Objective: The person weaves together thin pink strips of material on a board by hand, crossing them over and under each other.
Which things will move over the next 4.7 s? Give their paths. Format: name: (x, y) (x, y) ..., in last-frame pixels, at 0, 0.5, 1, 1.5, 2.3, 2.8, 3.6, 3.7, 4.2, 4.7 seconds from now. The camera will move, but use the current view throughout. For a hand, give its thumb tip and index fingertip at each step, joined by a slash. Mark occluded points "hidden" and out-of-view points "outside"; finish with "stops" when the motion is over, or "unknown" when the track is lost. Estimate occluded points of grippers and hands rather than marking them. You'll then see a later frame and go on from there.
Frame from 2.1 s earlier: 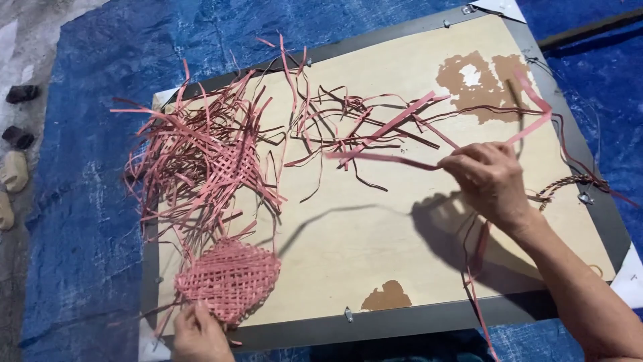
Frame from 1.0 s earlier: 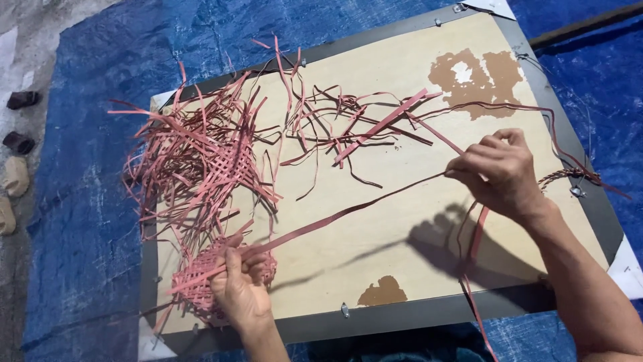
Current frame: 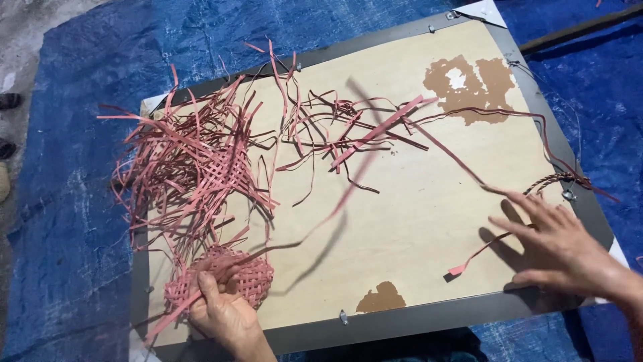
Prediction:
wide pink strip with bent end: (327, 219) (381, 204) (396, 165) (396, 168) (439, 170) (464, 159) stops
narrow flat pink strip: hidden hidden hidden hidden hidden hidden (414, 227) (400, 237) (375, 257) (365, 255)
straight wide pink strip: (378, 131) (364, 123) (357, 125) (357, 125) (397, 121) (375, 138) stops
dark braided cord: (555, 180) (536, 163) (535, 152) stops
left hand: (205, 271)/(209, 261) (257, 228)/(265, 219) (303, 173)/(310, 171) (308, 179)/(309, 173) (310, 176)/(307, 165) (401, 190)/(407, 156) (377, 177)/(365, 154) (354, 187)/(353, 181) (302, 217)/(310, 215) (298, 232)/(309, 251)
right hand: (511, 284)/(495, 218) (436, 183)/(421, 158) (433, 155)/(436, 152) (395, 139)/(399, 130) (448, 117)/(445, 108) (415, 190)/(409, 182) (462, 276)/(461, 283) (449, 284)/(446, 290) (447, 297)/(432, 302) (444, 289)/(432, 296)

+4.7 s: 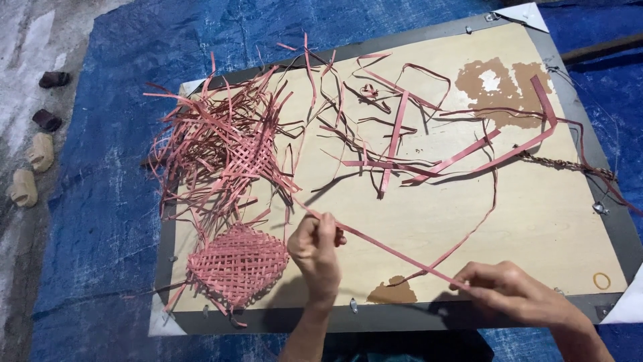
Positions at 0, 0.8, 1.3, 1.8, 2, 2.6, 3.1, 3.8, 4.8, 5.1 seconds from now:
narrow flat pink strip: (387, 248) (440, 274) (433, 274) (362, 235) (361, 232) (384, 233) (369, 227) (372, 228) (374, 232) (372, 218)
long kinked dark pink strip: (581, 126) (581, 126) (581, 126) (581, 126) (581, 126) (581, 126) (585, 121) (548, 12) (391, 223) (383, 219)
left hand: (326, 219)/(335, 238) (382, 230)/(389, 253) (388, 238)/(391, 254) (295, 191)/(297, 200) (295, 185)/(304, 192) (355, 212)/(365, 210) (348, 209)/(349, 202) (354, 210)/(355, 203) (366, 209)/(365, 219) (365, 199)/(367, 207)
right hand: (465, 289)/(451, 296) (415, 266)/(421, 274) (409, 263)/(414, 271) (429, 272)/(445, 288) (434, 284)/(446, 300) (414, 259)/(427, 278) (505, 117)/(519, 107) outside (366, 187)/(363, 182) (355, 178)/(354, 176)

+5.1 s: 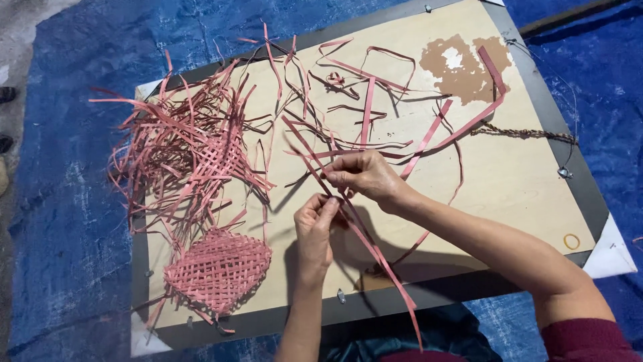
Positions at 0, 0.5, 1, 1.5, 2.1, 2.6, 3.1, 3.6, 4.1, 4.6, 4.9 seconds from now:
narrow flat pink strip: (347, 216) (335, 206) (328, 208) (326, 210) (345, 219) (314, 190) (283, 176) (333, 170) (338, 187) (340, 178) (337, 182)
long thin twisted pink strip: (459, 184) (459, 184) (459, 184) (465, 200) (349, 183) (433, 121) (422, 93) (358, 194) (360, 174) (352, 186) (348, 190)
long kinked dark pink strip: (357, 216) (348, 206) (424, 119) (421, 108) hidden hidden hidden hidden hidden hidden hidden
left hand: (338, 197)/(340, 205) (322, 181)/(325, 187) (314, 189)/(318, 190) (312, 189)/(316, 192) (335, 194)/(335, 193) (305, 172)/(298, 164) (297, 160)/(278, 140) (337, 168)/(335, 163) (343, 173)/(334, 177) (346, 172)/(339, 172) (331, 168)/(325, 166)
right hand: (325, 177)/(324, 174) (313, 165)/(313, 162) (430, 83)/(440, 57) (459, 227)/(454, 226) (348, 190)/(347, 186) (420, 102)/(425, 102) (415, 93)/(417, 87) (346, 187)/(349, 185) (361, 160)/(358, 167) (349, 182)/(349, 179) (341, 190)/(343, 187)

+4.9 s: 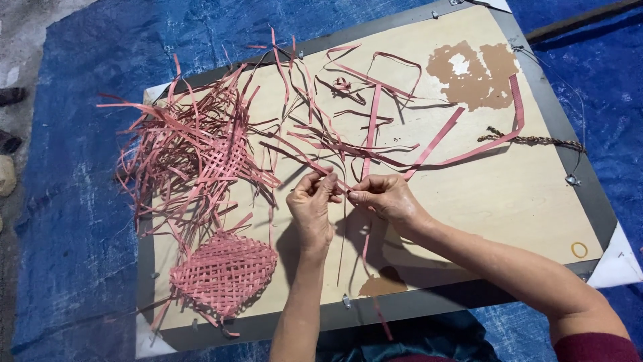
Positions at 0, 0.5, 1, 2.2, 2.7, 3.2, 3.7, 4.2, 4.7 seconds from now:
narrow flat pink strip: (342, 187) (345, 188) (346, 191) (364, 207) (362, 208) (363, 209) (364, 214) (371, 227) (372, 230)
long thin twisted pink strip: (352, 195) (353, 194) (356, 200) (369, 220) (366, 216) (367, 217) (368, 224) (375, 237) (377, 241)
very thin pink sliver: (343, 231) (343, 231) (343, 231) (345, 221) (333, 217) (309, 191) (299, 199) stops
left hand: (335, 173)/(329, 171) (345, 175)/(340, 180) (339, 172)/(335, 180) (362, 182)/(357, 187) (355, 179)/(349, 183) (322, 180)/(319, 170) (365, 237)/(369, 209) stops
right hand: (345, 194)/(347, 191) (344, 193)/(347, 191) (347, 201)/(348, 204) (401, 211)/(383, 207) (383, 236)/(370, 229) (385, 255)/(371, 227) (383, 243)/(377, 236) (393, 271)/(387, 267) (411, 305)/(388, 292)

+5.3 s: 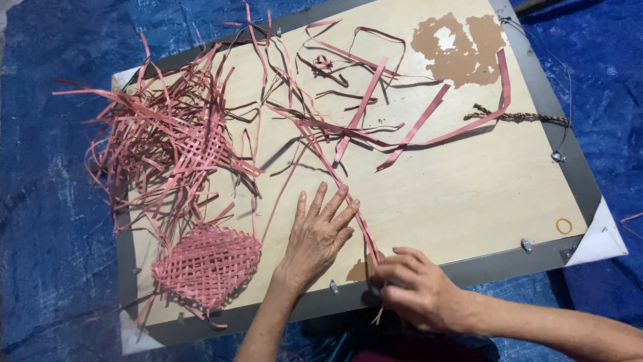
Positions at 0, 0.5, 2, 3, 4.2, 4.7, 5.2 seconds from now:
narrow flat pink strip: (362, 223) (357, 224) (361, 226) (363, 224) (355, 220) (346, 203) (348, 197)
long thin twisted pink strip: (367, 233) (363, 234) (365, 236) (367, 234) (360, 232) (354, 217) (355, 211)
right hand: (384, 298)/(380, 294) (395, 289)/(386, 280) (392, 287)/(372, 281) (394, 300)/(376, 292) (344, 180)/(326, 159) (337, 168)/(315, 153) (335, 181)/(314, 151)

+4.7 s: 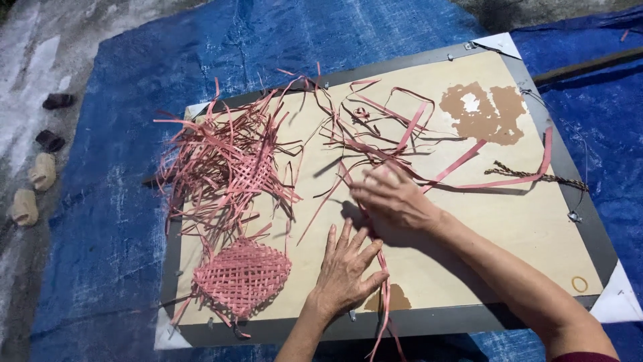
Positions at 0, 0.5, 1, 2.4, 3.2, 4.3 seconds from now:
left hand: (388, 273)/(382, 241) (389, 277)/(385, 238) (391, 277)/(385, 239) (390, 278)/(388, 245) (397, 285)/(384, 231) (392, 263)/(393, 236)
right hand: (369, 208)/(351, 192) (365, 220)/(349, 190) (377, 177)/(369, 164) (364, 169)/(368, 170) (404, 280)/(385, 272) (424, 262)/(402, 254)

